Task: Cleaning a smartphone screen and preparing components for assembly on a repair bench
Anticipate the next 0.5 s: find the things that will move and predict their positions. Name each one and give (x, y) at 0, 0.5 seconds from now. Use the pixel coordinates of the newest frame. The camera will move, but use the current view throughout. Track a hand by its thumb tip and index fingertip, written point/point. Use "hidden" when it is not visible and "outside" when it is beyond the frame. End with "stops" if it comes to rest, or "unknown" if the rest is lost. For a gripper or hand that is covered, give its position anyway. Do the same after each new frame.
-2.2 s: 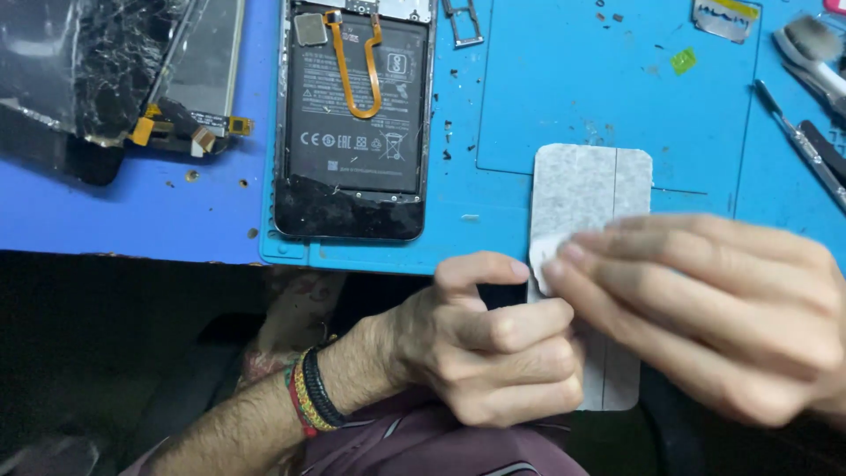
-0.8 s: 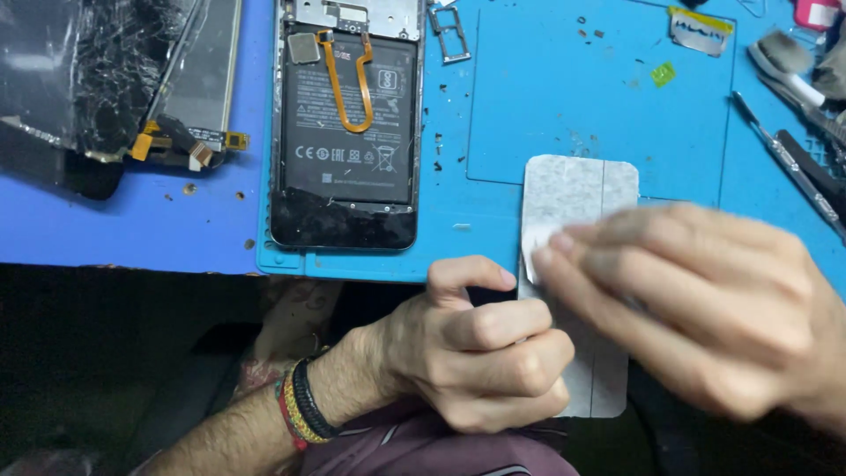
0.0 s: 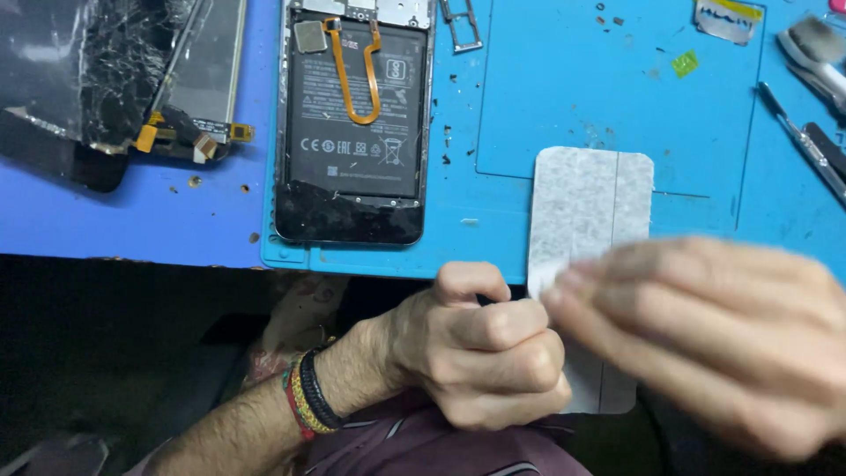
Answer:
small white plastic piece with holes: (545, 280) (574, 233)
left hand: (553, 357)/(527, 384) (571, 366)/(533, 386)
right hand: (611, 342)/(555, 281) (627, 288)/(573, 238)

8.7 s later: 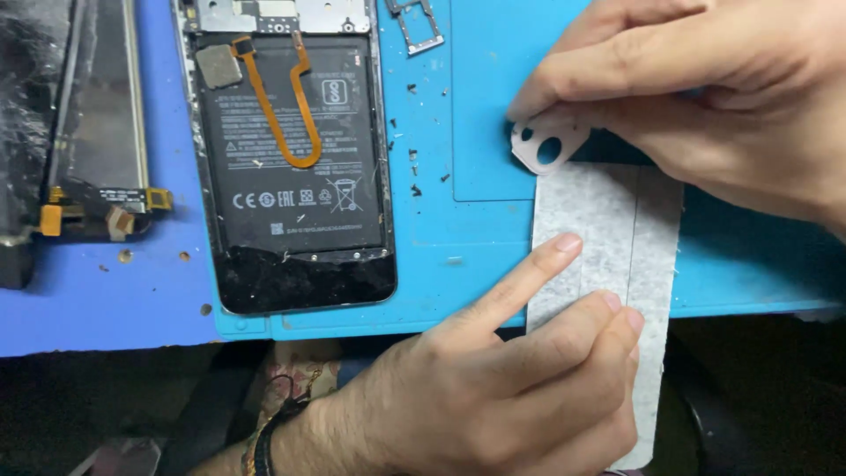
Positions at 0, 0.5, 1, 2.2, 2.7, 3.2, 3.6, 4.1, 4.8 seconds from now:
phone screen with white paper covering: (600, 315) (611, 324) (618, 356) outside outside outside (759, 373) (645, 334) (623, 310)
small white plastic piece with holes: hidden hidden (698, 4) outside outside (766, 467) (680, 472) outside (836, 266)
left hand: (608, 368)/(605, 368) (631, 374)/(628, 372) (649, 409)/(636, 401) outside/(754, 94) unknown

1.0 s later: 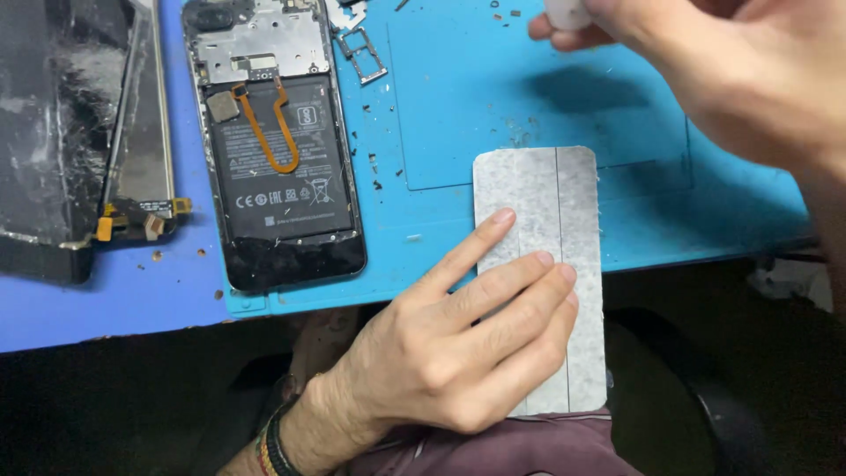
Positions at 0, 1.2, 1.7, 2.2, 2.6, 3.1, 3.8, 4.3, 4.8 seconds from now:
phone screen with white paper covering: (542, 280) (757, 87) outside (834, 286) (641, 271) (577, 273) (541, 242) (536, 236) (536, 235)
small white plastic piece with holes: (568, 12) (831, 174) (777, 318) (679, 363) (622, 389) (567, 414) (755, 211) (690, 215) (669, 248)
left hand: (566, 314)/(563, 318) (678, 243)/(533, 47) unknown
right hand: outside/(593, 27) (845, 197)/(831, 175) (836, 384)/outside (790, 394)/(755, 323) (641, 393)/(607, 363) (602, 403)/(575, 396) (749, 242)/(760, 248) (697, 243)/(689, 210) (683, 306)/(664, 248)

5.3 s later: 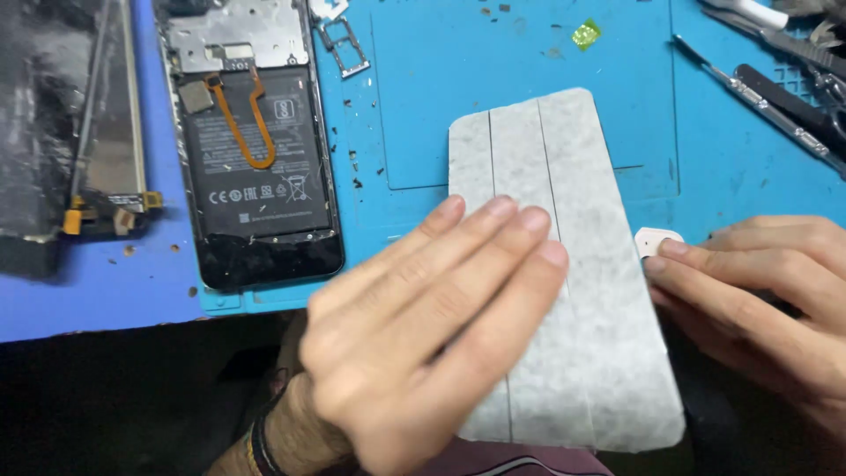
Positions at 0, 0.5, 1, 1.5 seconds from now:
phone screen with white paper covering: (555, 271) outside (585, 214) (543, 222)
small white plastic piece with holes: (657, 246) (673, 255) (668, 256) (661, 252)
left hand: (544, 291)/(559, 257) (629, 20)/outside (598, 271)/(573, 276) (555, 283)/(560, 266)

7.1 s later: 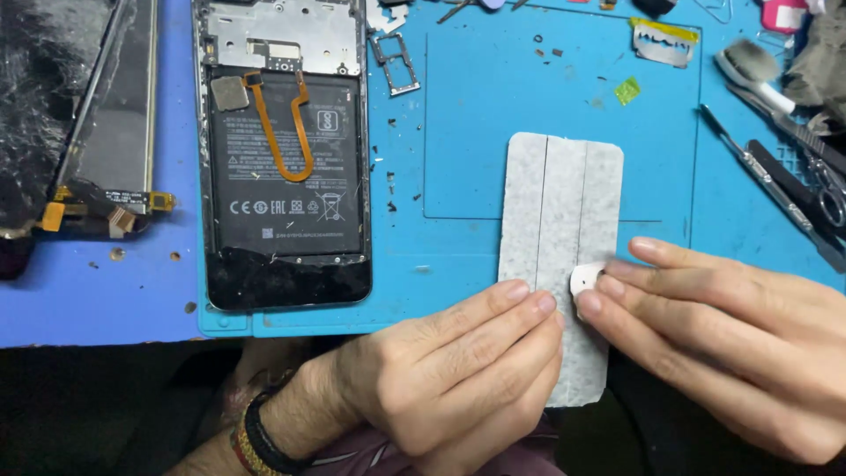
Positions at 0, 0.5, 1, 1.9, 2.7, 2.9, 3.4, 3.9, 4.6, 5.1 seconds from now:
small white plastic piece with holes: hidden (605, 154) (598, 281) (610, 163) (570, 305) (581, 165) (571, 313) (564, 207) (551, 208) (565, 198)
left hand: (541, 385)/(554, 353) (552, 375)/(557, 356) (551, 380)/(559, 357) (554, 384)/(561, 356) (536, 409)/(547, 376) (544, 405)/(546, 379) (542, 415)/(548, 382) (530, 414)/(533, 397) stops

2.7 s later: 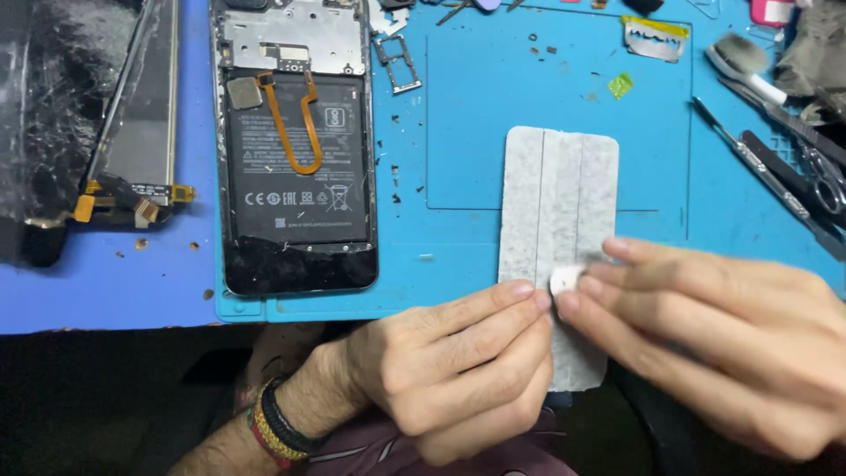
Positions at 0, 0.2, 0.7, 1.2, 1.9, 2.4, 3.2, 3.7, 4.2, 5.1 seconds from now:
small white plastic piece with holes: (567, 283) (577, 146) (567, 290) (560, 187) (547, 188) (561, 178) (548, 288) (542, 161) (521, 291) (508, 175)
left hand: (533, 382)/(545, 354) (541, 378)/(545, 358) (539, 387)/(547, 360) (527, 387)/(533, 375) (522, 388)/(527, 376) (522, 385)/(527, 377) (526, 389)/(530, 375) (525, 384)/(523, 380) (513, 398)/(518, 386) (518, 394)/(518, 382)
right hand: (629, 331)/(563, 281) (619, 216)/(572, 180) (631, 339)/(567, 286) (614, 241)/(562, 212) (604, 252)/(549, 210) (603, 235)/(556, 196) (601, 274)/(544, 229) (596, 245)/(539, 201) (580, 339)/(515, 275) (571, 253)/(509, 208)

